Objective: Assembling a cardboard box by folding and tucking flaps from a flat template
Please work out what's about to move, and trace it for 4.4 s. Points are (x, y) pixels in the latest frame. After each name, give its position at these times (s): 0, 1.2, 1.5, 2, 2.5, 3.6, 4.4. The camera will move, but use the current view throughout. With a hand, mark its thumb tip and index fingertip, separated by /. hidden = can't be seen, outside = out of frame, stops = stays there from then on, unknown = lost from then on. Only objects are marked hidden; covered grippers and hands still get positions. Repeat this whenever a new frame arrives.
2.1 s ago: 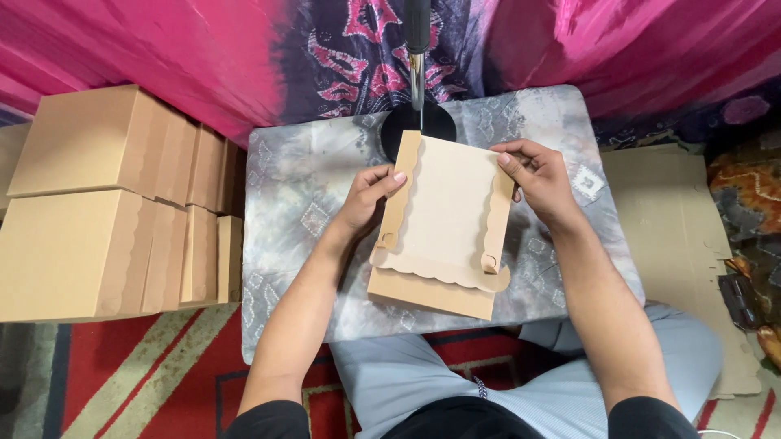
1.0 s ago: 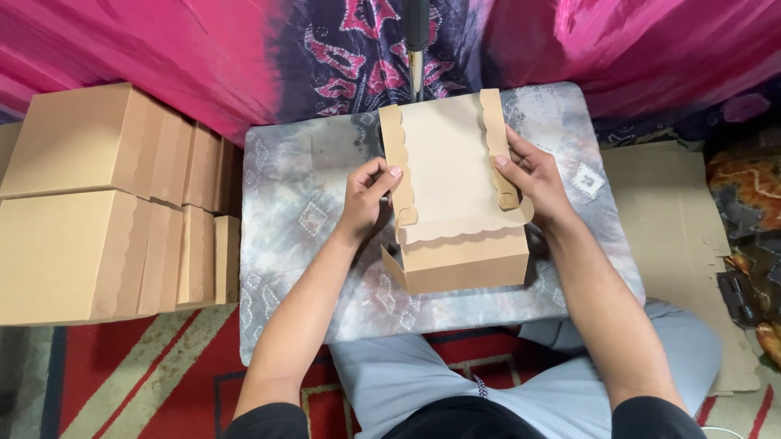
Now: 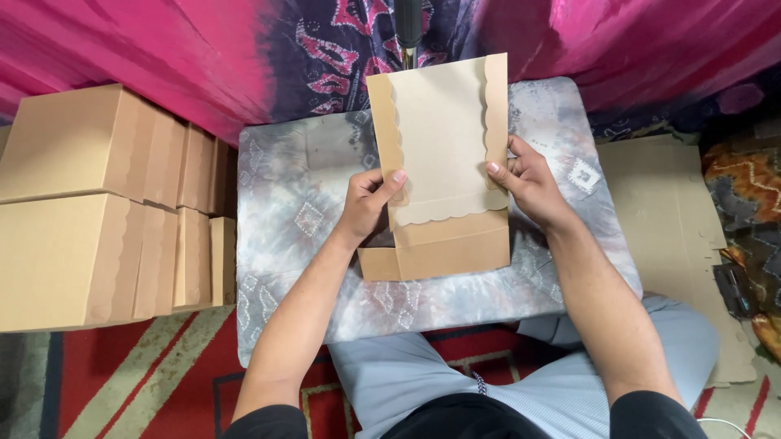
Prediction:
brown cardboard box template with scalloped flaps: (443, 173) (440, 203) (441, 201) (432, 260) (437, 291) (439, 313) (454, 317)
left hand: (402, 171)/(398, 191) (387, 156)/(396, 176) (387, 159)/(398, 177) (373, 221)/(387, 237) (388, 270)/(380, 264) (391, 285)/(366, 263) (411, 287)/(406, 260)
right hand: (488, 163)/(486, 147) (488, 161)/(491, 174) (488, 158)/(490, 175) (469, 228)/(460, 200) (481, 254)/(477, 258) (489, 283)/(492, 250) (485, 278)/(488, 248)

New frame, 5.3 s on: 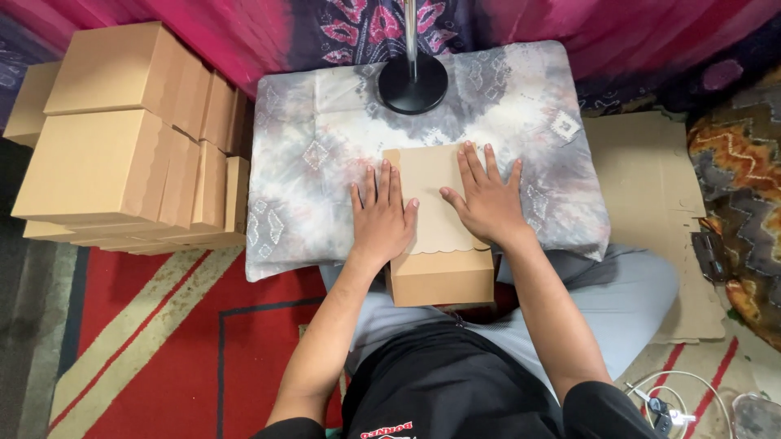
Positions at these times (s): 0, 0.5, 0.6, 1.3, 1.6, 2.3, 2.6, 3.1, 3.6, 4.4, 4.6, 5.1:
left hand: (415, 202)/(394, 171) (428, 195)/(399, 165) (429, 207)/(400, 175) (428, 189)/(399, 162) (429, 212)/(399, 181) (415, 193)/(394, 174) (409, 185)/(394, 172) (432, 205)/(396, 179) (429, 198)/(394, 170) (428, 192)/(393, 165) (426, 211)/(395, 182) (428, 191)/(395, 163)
right hand: (441, 187)/(460, 155) (441, 208)/(462, 175) (440, 196)/(461, 164) (438, 204)/(460, 171) (435, 188)/(458, 156) (433, 190)/(449, 155) (433, 191)/(447, 158) (435, 189)/(447, 156) (438, 211)/(446, 176) (436, 217)/(442, 184) (433, 196)/(440, 163) (435, 221)/(441, 188)

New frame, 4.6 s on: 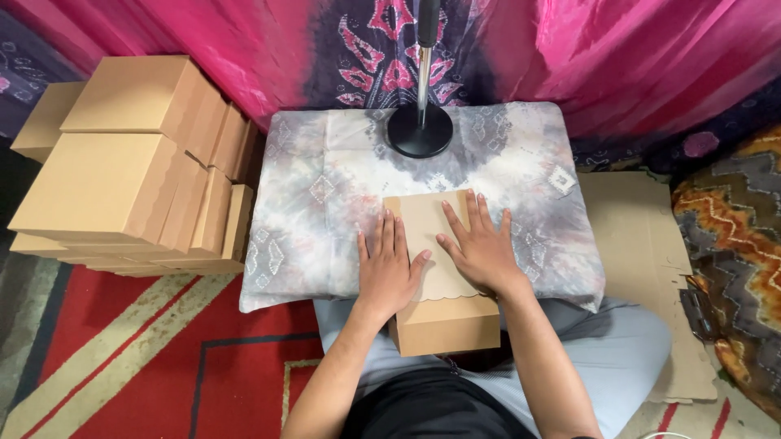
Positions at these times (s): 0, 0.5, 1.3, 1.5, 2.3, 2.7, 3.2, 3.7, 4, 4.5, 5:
brown cardboard box template with scalloped flaps: (438, 273) (438, 273) (441, 273) (442, 269) (448, 253) stops
left hand: (428, 250)/(399, 220) (431, 230)/(400, 202) (439, 232)/(417, 211) (440, 222)/(424, 202) (446, 231)/(414, 200) (449, 235)/(413, 196) (441, 225)/(412, 196) (433, 237)/(411, 209) (438, 211)/(414, 183) (437, 223)/(413, 193) (437, 245)/(413, 213)
right hand: (436, 236)/(443, 205) (436, 261)/(443, 228) (444, 232)/(449, 204) (451, 230)/(450, 201) (443, 220)/(456, 188) (446, 233)/(454, 201) (446, 233)/(455, 202) (448, 219)/(456, 189) (447, 244)/(455, 214) (446, 227)/(455, 198) (446, 214)/(454, 188)

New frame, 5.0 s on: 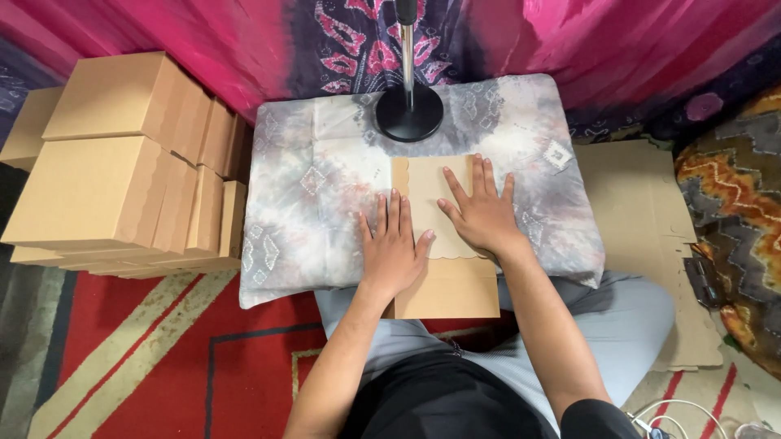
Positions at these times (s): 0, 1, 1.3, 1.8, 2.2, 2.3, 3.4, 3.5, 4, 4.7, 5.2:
left hand: (430, 232)/(405, 200) (428, 226)/(404, 195) (427, 196)/(404, 170) (423, 234)/(405, 202) (423, 195)/(405, 168) (420, 199)/(406, 173) (421, 235)/(405, 204) (421, 231)/(403, 200) (429, 212)/(405, 182) (433, 200)/(406, 171) (431, 244)/(406, 209)
right hand: (438, 199)/(445, 171) (443, 213)/(446, 185) (449, 237)/(447, 208) (440, 202)/(447, 174) (442, 239)/(450, 207) (441, 233)/(450, 202) (441, 207)/(452, 174) (440, 210)/(452, 178) (443, 225)/(451, 192) (441, 249)/(450, 214) (437, 208)/(447, 177)

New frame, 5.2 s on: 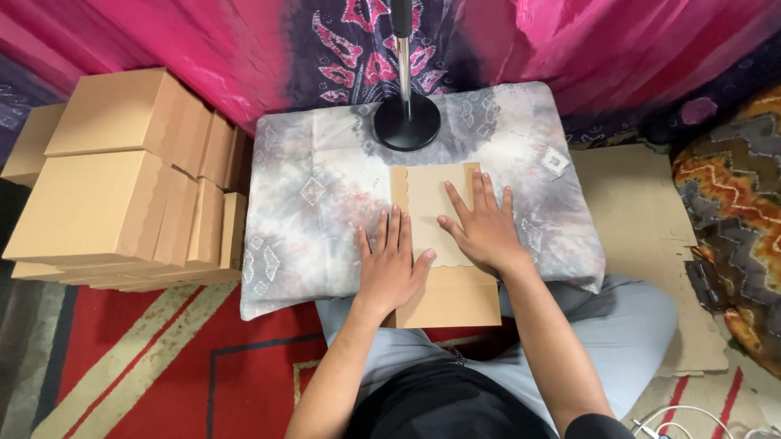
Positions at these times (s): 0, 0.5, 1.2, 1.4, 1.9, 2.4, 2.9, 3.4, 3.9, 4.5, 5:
left hand: (431, 252)/(406, 218) (436, 219)/(406, 189) (434, 206)/(403, 176) (434, 219)/(403, 188) (431, 241)/(402, 207) (434, 211)/(404, 180) (438, 241)/(407, 205) (440, 234)/(404, 199) (439, 212)/(404, 178) (432, 228)/(408, 198) (436, 222)/(407, 192)
right hand: (437, 216)/(446, 185) (441, 247)/(447, 211) (442, 261)/(452, 223) (445, 258)/(452, 219) (440, 231)/(451, 197) (443, 243)/(451, 206) (438, 236)/(447, 202) (443, 223)/(449, 192) (439, 242)/(450, 208) (441, 221)/(452, 190) (444, 218)/(453, 187)

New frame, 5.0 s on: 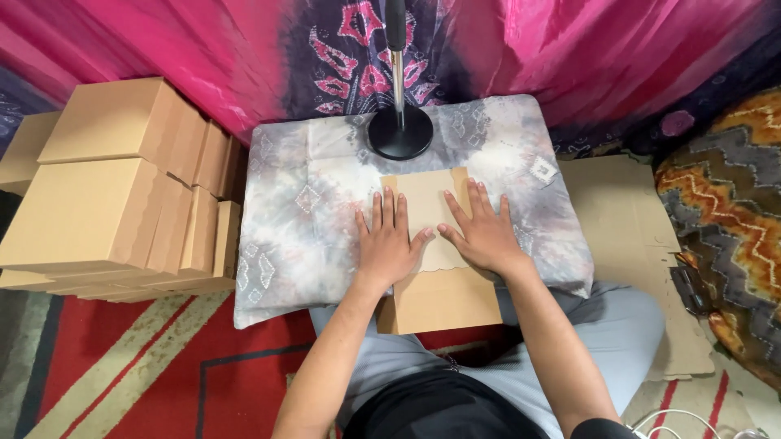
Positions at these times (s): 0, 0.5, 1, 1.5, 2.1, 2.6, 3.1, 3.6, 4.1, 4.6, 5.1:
left hand: (430, 228)/(402, 199) (429, 223)/(403, 190) (442, 218)/(449, 183) (432, 188)/(440, 174) (432, 184)/(439, 170) (428, 179)/(436, 167) (428, 177)/(432, 167) (426, 177)/(429, 163) (424, 173)/(428, 163) (425, 176)/(429, 164) (425, 170)/(423, 169)
right hand: (438, 224)/(446, 194) (440, 262)/(445, 225) (451, 219)/(454, 192) (435, 200)/(451, 167) (432, 219)/(440, 184) (430, 223)/(439, 191) (419, 206)/(432, 171) (427, 225)/(437, 192) (421, 204)/(431, 172) (448, 220)/(451, 191) (483, 242)/(484, 241)

